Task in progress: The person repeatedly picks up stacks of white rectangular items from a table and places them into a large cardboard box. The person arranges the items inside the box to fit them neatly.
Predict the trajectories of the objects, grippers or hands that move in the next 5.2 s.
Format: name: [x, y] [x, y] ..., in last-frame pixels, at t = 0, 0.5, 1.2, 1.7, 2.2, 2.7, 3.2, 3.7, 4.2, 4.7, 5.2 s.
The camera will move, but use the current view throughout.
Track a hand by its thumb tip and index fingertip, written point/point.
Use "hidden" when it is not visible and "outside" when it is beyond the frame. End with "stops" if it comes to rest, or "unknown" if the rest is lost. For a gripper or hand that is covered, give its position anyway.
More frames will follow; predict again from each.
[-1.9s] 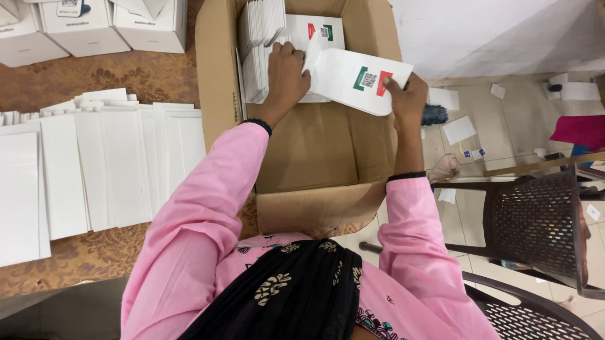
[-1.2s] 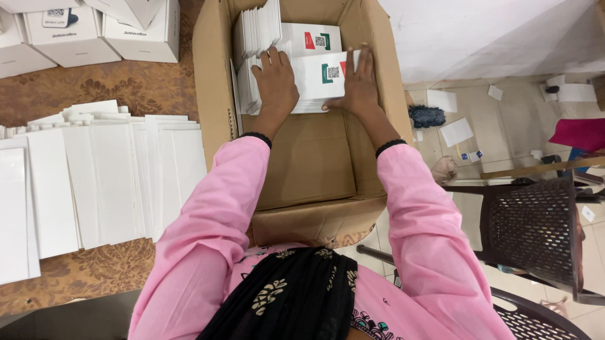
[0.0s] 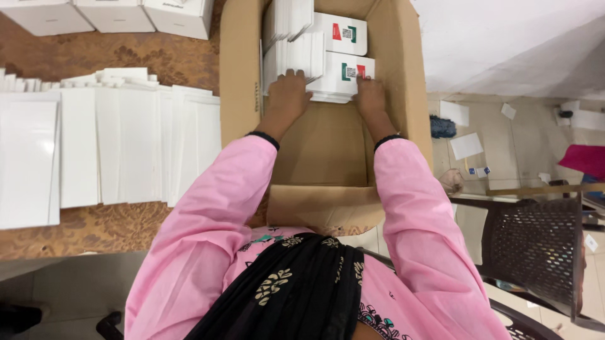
stack of long white panels: [197, 142] [197, 142] [212, 153] [209, 147] [190, 155] [177, 144] [184, 150] [191, 144] [198, 143] [207, 143] [149, 109]
left hand: [310, 97]/[300, 80] [270, 160]/[267, 132] [180, 171]/[179, 154] [189, 172]/[186, 152] [182, 165]/[184, 154] [164, 154]/[170, 143] [153, 156]/[153, 139] [153, 155]/[143, 138] [171, 155]/[157, 138] [183, 157]/[177, 141] [130, 140]/[125, 124]
right hand: [355, 98]/[359, 77] [298, 121]/[303, 104] [210, 176]/[238, 153] [200, 170]/[229, 146] [192, 169]/[215, 147] [184, 162]/[195, 146] [197, 156]/[207, 149] [205, 152]/[216, 143] [200, 157]/[215, 143] [211, 152]/[220, 144] [168, 139]/[174, 122]

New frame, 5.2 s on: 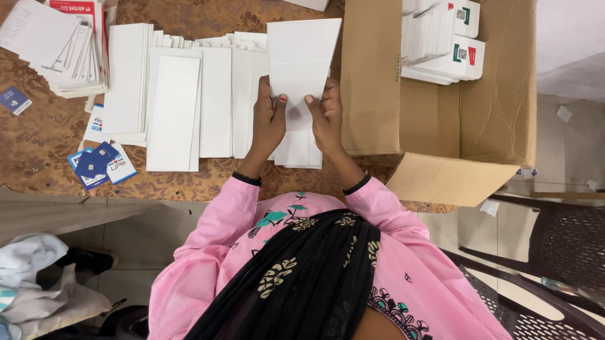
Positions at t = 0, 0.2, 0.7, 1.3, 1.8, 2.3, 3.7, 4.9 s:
stack of long white panels: [301, 66] [304, 85] [299, 89] [383, 67] [438, 90] [411, 99] [421, 98] [421, 98]
stack of long white panels: hidden hidden hidden hidden hidden [277, 115] [293, 112] [286, 117]
left hand: [282, 95]/[282, 78] [286, 97]/[283, 76] [282, 104]/[277, 86] [341, 95]/[341, 66] [407, 120]/[427, 69] [381, 95]/[390, 72] [277, 119]/[271, 102] [274, 122]/[267, 110]
right hand: [307, 97]/[315, 82] [303, 101]/[312, 79] [302, 103]/[305, 86] [407, 74]/[443, 47] [470, 92]/[472, 92] [440, 108]/[447, 106] [294, 137]/[309, 114] [290, 135]/[299, 113]

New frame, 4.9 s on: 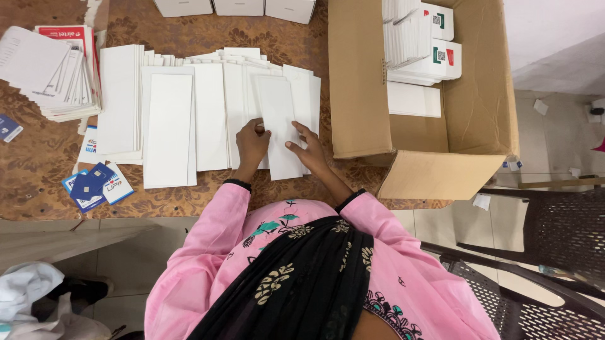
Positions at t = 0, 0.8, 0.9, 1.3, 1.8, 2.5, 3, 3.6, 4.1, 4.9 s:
stack of long white panels: [280, 127] [298, 83] [304, 85] [299, 89] [313, 91] [397, 89] [409, 94] [393, 101] [385, 100] [411, 100]
left hand: [269, 132]/[261, 121] [277, 107]/[277, 92] [278, 105]/[276, 91] [281, 111]/[279, 97] [282, 126]/[276, 112] [364, 85]/[354, 68] [401, 72]/[370, 71] [385, 76]/[358, 73] [371, 136]/[356, 121] [405, 136]/[407, 126]
right hand: [286, 143]/[293, 121] [303, 109]/[309, 90] [308, 106]/[314, 93] [299, 111]/[302, 102] [321, 103]/[335, 81] [449, 82]/[452, 75] [443, 98]/[446, 94] [425, 109]/[430, 110] [421, 116]/[429, 112] [407, 84]/[406, 76]

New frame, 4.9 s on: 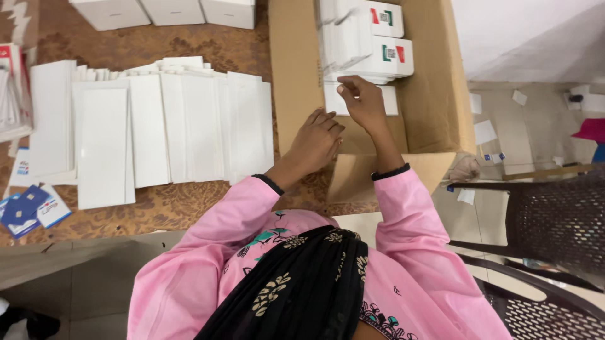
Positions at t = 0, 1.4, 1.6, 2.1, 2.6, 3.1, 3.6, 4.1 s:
stack of long white panels: [227, 127] [209, 131] [218, 133] [211, 142] [217, 144] [219, 142] [223, 110] [238, 110]
left hand: [340, 140]/[341, 129] [223, 146]/[211, 139] [217, 148]/[205, 137] [215, 148]/[196, 134] [218, 149]/[202, 138] [213, 143]/[206, 138] [206, 128]/[200, 109] [216, 140]/[206, 134]
right hand: [340, 87]/[339, 79] [227, 164]/[229, 139] [239, 153]/[258, 127] [227, 166]/[232, 132] [238, 159]/[252, 130] [230, 152]/[245, 124] [232, 124]/[234, 110] [243, 119]/[248, 103]

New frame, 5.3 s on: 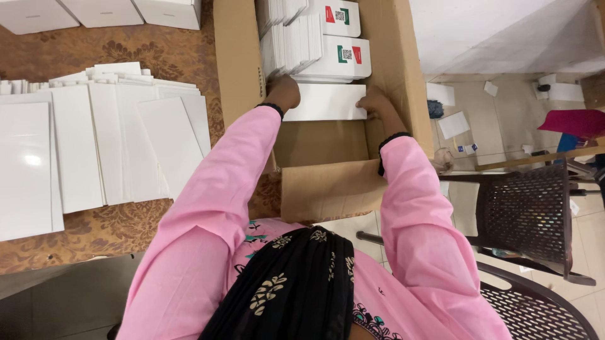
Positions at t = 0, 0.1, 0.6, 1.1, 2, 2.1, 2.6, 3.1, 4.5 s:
stack of long white panels: [323, 102] [320, 104] [316, 102] [310, 108] stops
stack of long white panels: [170, 146] [170, 146] [170, 146] [170, 146] [186, 133] [176, 133] [125, 144] [125, 134] [110, 108]
left hand: [287, 99]/[283, 87] [285, 98]/[281, 95] [286, 100]/[287, 99] [253, 152]/[258, 136] [128, 160]/[129, 149] [128, 160]/[129, 148] [139, 160]/[114, 146] [117, 154]/[100, 139] [82, 150]/[73, 130]
right hand: [357, 107]/[362, 99] [353, 108]/[356, 100] [352, 108]/[356, 94] [328, 114]/[326, 109] [171, 163]/[204, 135] [161, 164]/[193, 135] [139, 174]/[150, 145] [147, 161]/[158, 131] [123, 152]/[126, 125]

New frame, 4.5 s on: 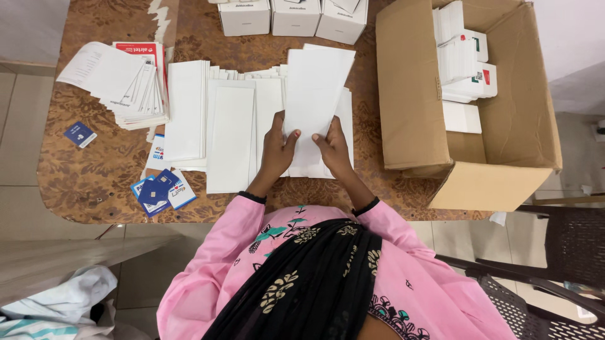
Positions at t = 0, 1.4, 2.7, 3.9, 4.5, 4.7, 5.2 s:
stack of long white panels: [316, 98] [350, 123] [442, 110] [462, 107] stops
stack of glossy white panels: [230, 139] [230, 139] [230, 139] [230, 139] [230, 139] [234, 123] [266, 123]
left hand: [297, 130]/[290, 113] [310, 134]/[295, 119] [430, 89]/[401, 91] [361, 147]/[358, 135] [242, 139]/[210, 130] [256, 145]/[222, 130] [260, 139]/[252, 127]
right hand: [314, 136]/[319, 114] [408, 113]/[418, 90] [479, 114]/[475, 105] [362, 137]/[367, 118] [272, 133]/[271, 121] [266, 126]/[269, 116] [272, 131]/[281, 120]

